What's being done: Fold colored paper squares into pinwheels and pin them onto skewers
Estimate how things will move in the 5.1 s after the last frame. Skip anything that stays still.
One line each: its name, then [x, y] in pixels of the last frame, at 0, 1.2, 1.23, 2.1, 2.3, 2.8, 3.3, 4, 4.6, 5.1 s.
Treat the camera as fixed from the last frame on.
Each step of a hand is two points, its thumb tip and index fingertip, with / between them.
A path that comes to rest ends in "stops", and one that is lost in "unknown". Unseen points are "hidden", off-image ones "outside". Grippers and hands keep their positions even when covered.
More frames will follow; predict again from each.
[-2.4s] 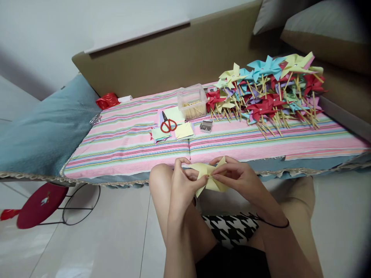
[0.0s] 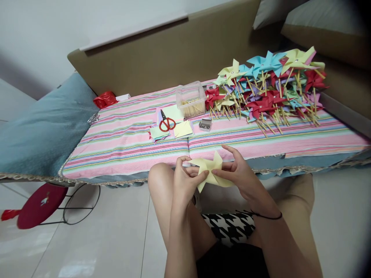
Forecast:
yellow paper pinwheel: [210, 171] [211, 170] [211, 170] [192, 161] [190, 160] [189, 159] [189, 158] [191, 161] [194, 157] [197, 160]
small metal pin: hidden hidden hidden hidden hidden hidden hidden [217, 134] [221, 145] [201, 160]
left hand: [208, 170]/[192, 161] [210, 172]/[195, 160] [209, 172]/[195, 160] [189, 160]/[175, 160] [188, 159]/[175, 160] [187, 157]/[175, 160] [187, 157]/[174, 159] [188, 160]/[175, 161] [191, 158]/[174, 159] [199, 163]/[179, 161]
right hand: [213, 172]/[221, 146] [211, 169]/[222, 148] [211, 169]/[222, 148] [204, 124]/[203, 127] [202, 125]/[202, 129] [204, 124]/[203, 129] [217, 128]/[216, 131] [216, 136]/[218, 138] [221, 143]/[223, 145] [207, 163]/[205, 163]

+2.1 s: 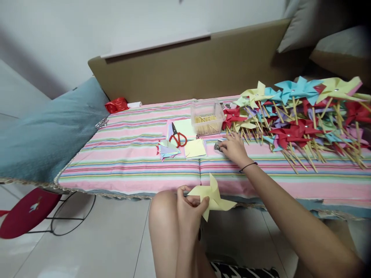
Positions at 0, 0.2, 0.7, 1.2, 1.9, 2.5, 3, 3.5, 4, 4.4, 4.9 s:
yellow paper pinwheel: [212, 198] [208, 194] [207, 192] [207, 192] [209, 195] [218, 198] [229, 213] [235, 220] [234, 219] [242, 224] [245, 233]
small metal pin: hidden hidden hidden hidden [238, 161] [252, 184] [236, 215] [243, 228] [241, 227] [240, 228] [243, 236]
left hand: [208, 196]/[190, 192] [206, 192]/[189, 190] [205, 190]/[189, 190] [205, 190]/[188, 189] [206, 194]/[188, 190] [216, 200]/[192, 195] [231, 218]/[203, 208] [239, 228]/[206, 216] [239, 228]/[208, 217] [241, 231]/[209, 217] [239, 233]/[211, 208]
right hand: [223, 146]/[220, 148] [219, 146]/[219, 150] [221, 145]/[219, 150] [237, 153]/[235, 155] [238, 163]/[239, 165] [254, 182]/[254, 183] [244, 220]/[242, 221] [244, 229]/[246, 235] [245, 227]/[245, 231] [246, 234]/[253, 191] [249, 244]/[260, 187]

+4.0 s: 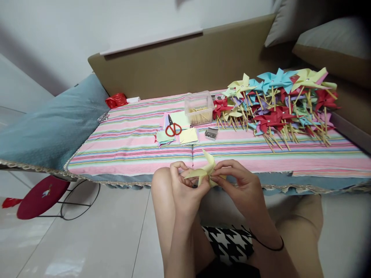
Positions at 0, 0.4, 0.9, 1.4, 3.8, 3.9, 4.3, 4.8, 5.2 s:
yellow paper pinwheel: [206, 171] [211, 174] [213, 179] [214, 182] hidden [173, 155] [172, 159] [209, 188] [215, 209]
wooden skewer: hidden hidden hidden hidden hidden hidden [198, 95] [223, 179] [226, 200]
right hand: [213, 176]/[212, 177] [212, 179]/[222, 155] [213, 183]/[227, 151] [213, 183]/[227, 153] unknown

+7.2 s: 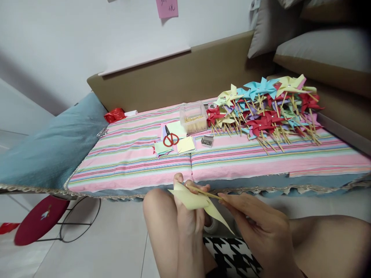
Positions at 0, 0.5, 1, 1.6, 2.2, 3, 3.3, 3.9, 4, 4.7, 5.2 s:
yellow paper pinwheel: [200, 202] [194, 202] [189, 205] [203, 178] [186, 179] [200, 159] [201, 159] [204, 157] [204, 157] [220, 126] [227, 119]
wooden skewer: [211, 195] [206, 196] [207, 199] [219, 185] [216, 189] [222, 180] [223, 179] [226, 178] [225, 177] [234, 147] [240, 140]
small metal pin: hidden hidden hidden hidden hidden [200, 158] [200, 158] [203, 157] [203, 157] [219, 126] [227, 118]
left hand: [193, 186]/[182, 182] [188, 185]/[179, 183] [180, 184]/[177, 175] [173, 181]/[180, 167] [179, 174]/[169, 176] [184, 167]/[177, 159] [192, 162]/[189, 157] [195, 159]/[189, 159] [194, 157]/[188, 157] [240, 144]/[244, 149] [244, 136]/[245, 139]
right hand: [229, 204]/[217, 198] [227, 204]/[213, 198] [228, 205]/[214, 198] [233, 194]/[224, 189] [231, 192]/[227, 191] [234, 191]/[231, 193] [234, 191]/[232, 193] [237, 188]/[235, 191] [237, 188]/[235, 191] [245, 163]/[241, 165] [250, 155]/[247, 160]

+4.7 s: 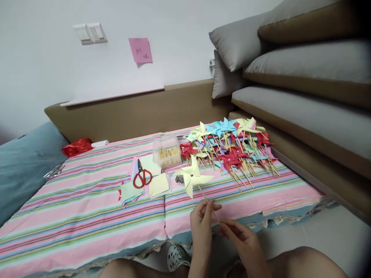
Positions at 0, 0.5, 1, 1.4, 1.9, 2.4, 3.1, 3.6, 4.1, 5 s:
yellow paper pinwheel: [192, 175] [199, 166] [211, 128] [211, 131] stops
wooden skewer: [208, 202] [213, 192] [219, 144] [215, 145] hidden hidden hidden hidden hidden hidden
small metal pin: [192, 175] [199, 165] hidden hidden hidden hidden hidden hidden hidden hidden
yellow paper square with slits: [159, 185] [159, 185] [159, 185] [159, 185] [159, 185] [160, 190] [158, 188] [163, 193] [166, 239] [171, 265]
left hand: [213, 200]/[218, 204] [216, 190]/[218, 189] [181, 211]/[183, 211] [166, 220]/[167, 218] [126, 251]/[129, 248] [120, 254]/[125, 252] [166, 208]/[165, 198] [165, 205]/[164, 198] [150, 237]/[162, 223] [162, 268]/[165, 255]
right hand: [221, 225]/[218, 224] [225, 212]/[223, 216] [221, 146]/[222, 150] [223, 157]/[222, 161] [161, 195]/[160, 190] [165, 195]/[166, 190] [161, 192]/[165, 191] [171, 190]/[170, 192] [187, 228]/[180, 233] outside

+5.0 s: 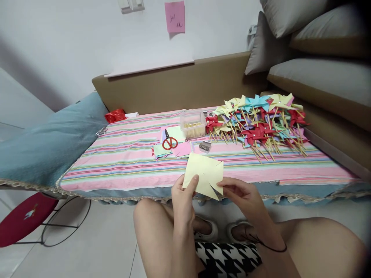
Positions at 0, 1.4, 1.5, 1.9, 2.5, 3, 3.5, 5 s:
yellow paper square with slits: [204, 175] [211, 184] [212, 186] [214, 209] [215, 206] [214, 205] [210, 187] [214, 194]
left hand: [198, 175]/[197, 174] [210, 180]/[203, 176] [206, 178]/[200, 175] [208, 188]/[203, 180] [212, 194]/[210, 189] [215, 197]/[209, 195] [207, 182]/[195, 183] [212, 188]/[197, 178]
right hand: [221, 189]/[219, 186] [218, 181]/[229, 166] [218, 184]/[227, 167] [214, 202]/[215, 178] [216, 196]/[217, 174] [215, 196]/[217, 174] [215, 183]/[221, 169] [213, 184]/[225, 167]

